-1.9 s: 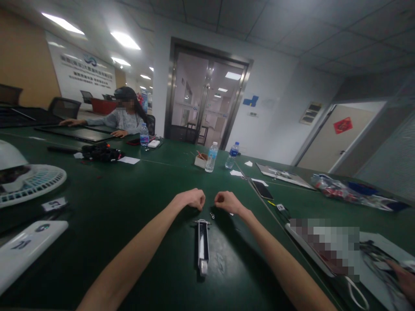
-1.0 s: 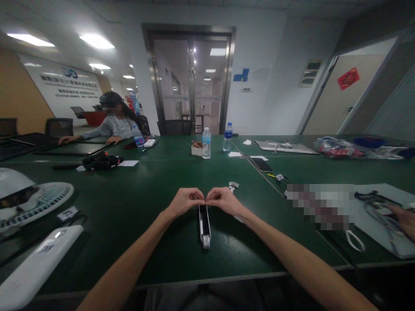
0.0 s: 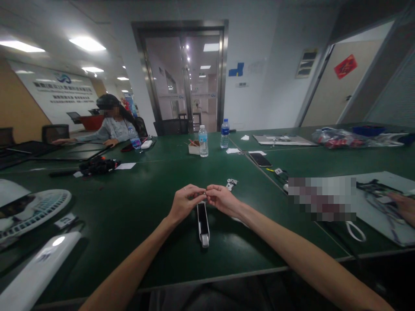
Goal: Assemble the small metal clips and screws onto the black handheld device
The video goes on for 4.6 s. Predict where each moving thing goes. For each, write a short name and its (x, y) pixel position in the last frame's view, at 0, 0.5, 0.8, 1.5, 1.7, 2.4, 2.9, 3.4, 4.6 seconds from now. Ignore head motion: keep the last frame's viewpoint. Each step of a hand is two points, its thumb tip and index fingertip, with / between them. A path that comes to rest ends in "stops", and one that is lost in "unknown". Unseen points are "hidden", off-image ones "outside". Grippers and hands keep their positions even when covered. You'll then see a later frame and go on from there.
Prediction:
left hand: (205, 196)/(206, 192) (205, 196)/(205, 192) (204, 197)/(205, 193) (189, 206)/(189, 205) (191, 208)/(192, 205) (197, 207)/(197, 204) (198, 206)/(199, 202) (190, 204)/(190, 203) (200, 206)/(197, 207)
right hand: (205, 194)/(206, 191) (204, 194)/(206, 190) (204, 195)/(206, 192) (215, 204)/(213, 203) (213, 206)/(212, 205) (211, 205)/(212, 206) (212, 206)/(211, 207) (228, 183)/(228, 183) (230, 178)/(229, 179)

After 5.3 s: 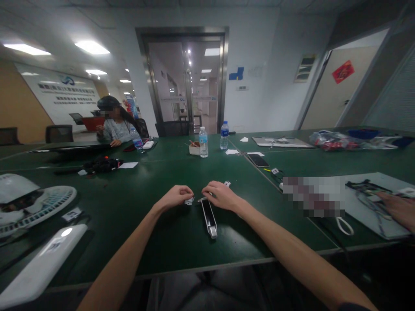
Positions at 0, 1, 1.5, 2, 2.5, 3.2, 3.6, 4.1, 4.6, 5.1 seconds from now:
black and silver handheld device: (209, 218) (206, 218) (173, 208) (172, 213) (172, 213) (172, 213) (172, 213) (172, 213) (172, 213) (179, 217)
small metal hinge bracket: (189, 201) (191, 206) (163, 203) hidden hidden hidden hidden hidden hidden hidden
small metal hinge bracket: (228, 184) (228, 184) (228, 184) (227, 185) (227, 185) (226, 186) (197, 199) (189, 201) stops
left hand: (196, 196)/(194, 197) (194, 199)/(193, 199) (162, 199)/(165, 199) (166, 198)/(166, 198) (168, 197)/(168, 198) (167, 200)/(168, 200) (168, 198)/(170, 198) (169, 201)/(170, 201) stops
right hand: (205, 194)/(202, 194) (208, 200)/(209, 203) (178, 194)/(180, 196) (212, 181)/(211, 179) (229, 184)/(228, 184) (228, 182)/(227, 181) (200, 193)/(197, 192) (190, 197)/(183, 195) (189, 199)/(183, 197) (185, 198)/(180, 195)

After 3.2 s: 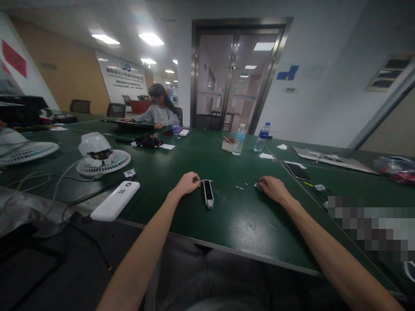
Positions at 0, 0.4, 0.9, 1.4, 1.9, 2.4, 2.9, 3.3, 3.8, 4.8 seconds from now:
small metal hinge bracket: (257, 185) (229, 188) (219, 189) stops
right hand: (260, 182)/(259, 181) (232, 184)/(229, 182) (220, 185)/(214, 181) (219, 186)/(215, 183) (217, 185)/(213, 180) (246, 186)/(243, 185) (245, 184)/(245, 185) (222, 182)/(220, 180) (220, 185)/(216, 185) (219, 187)/(218, 186)

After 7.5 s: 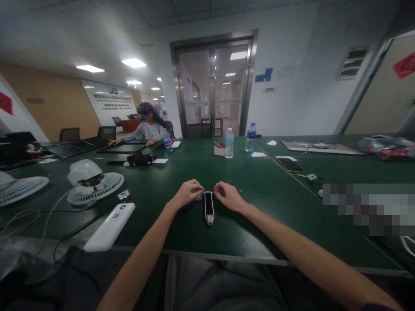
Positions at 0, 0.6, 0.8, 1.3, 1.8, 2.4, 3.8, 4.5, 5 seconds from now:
right hand: (216, 193)/(215, 191) (218, 194)/(217, 194) (218, 194)/(217, 194) (218, 194)/(217, 195) (216, 193)/(216, 194) (239, 190)/(238, 189) (215, 194)/(215, 193) (216, 188)/(216, 191) (217, 184)/(216, 194)

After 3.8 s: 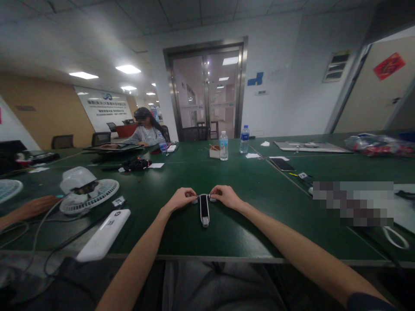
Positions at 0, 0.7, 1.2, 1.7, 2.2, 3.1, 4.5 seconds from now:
left hand: (197, 198)/(196, 198) (197, 198)/(196, 198) (197, 198)/(196, 198) (197, 198)/(196, 198) (195, 193)/(195, 193) (204, 194)/(203, 192) (196, 198)/(196, 196)
right hand: (211, 196)/(211, 196) (212, 191)/(211, 193) (213, 187)/(212, 196) (213, 186)/(211, 195) (228, 192)/(226, 191) (206, 193)/(201, 190) (212, 196)/(212, 197)

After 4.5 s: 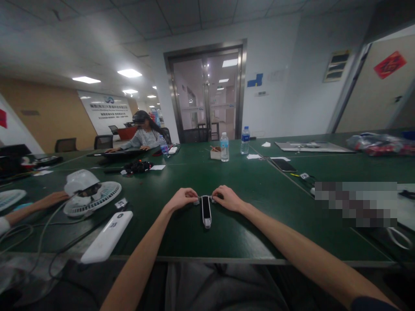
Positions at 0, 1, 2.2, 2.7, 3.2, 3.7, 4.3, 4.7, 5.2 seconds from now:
black and silver handheld device: (206, 211) (206, 211) (206, 211) (206, 211) (206, 210) (206, 211) (208, 212) (208, 214) (228, 175)
right hand: (214, 197)/(213, 198) (213, 198)/(213, 198) (213, 198)/(213, 198) (214, 198)/(214, 198) (214, 198)/(213, 198) (214, 198)/(213, 198) (214, 198)/(213, 198) (198, 206)/(199, 198) (230, 180)/(229, 177)

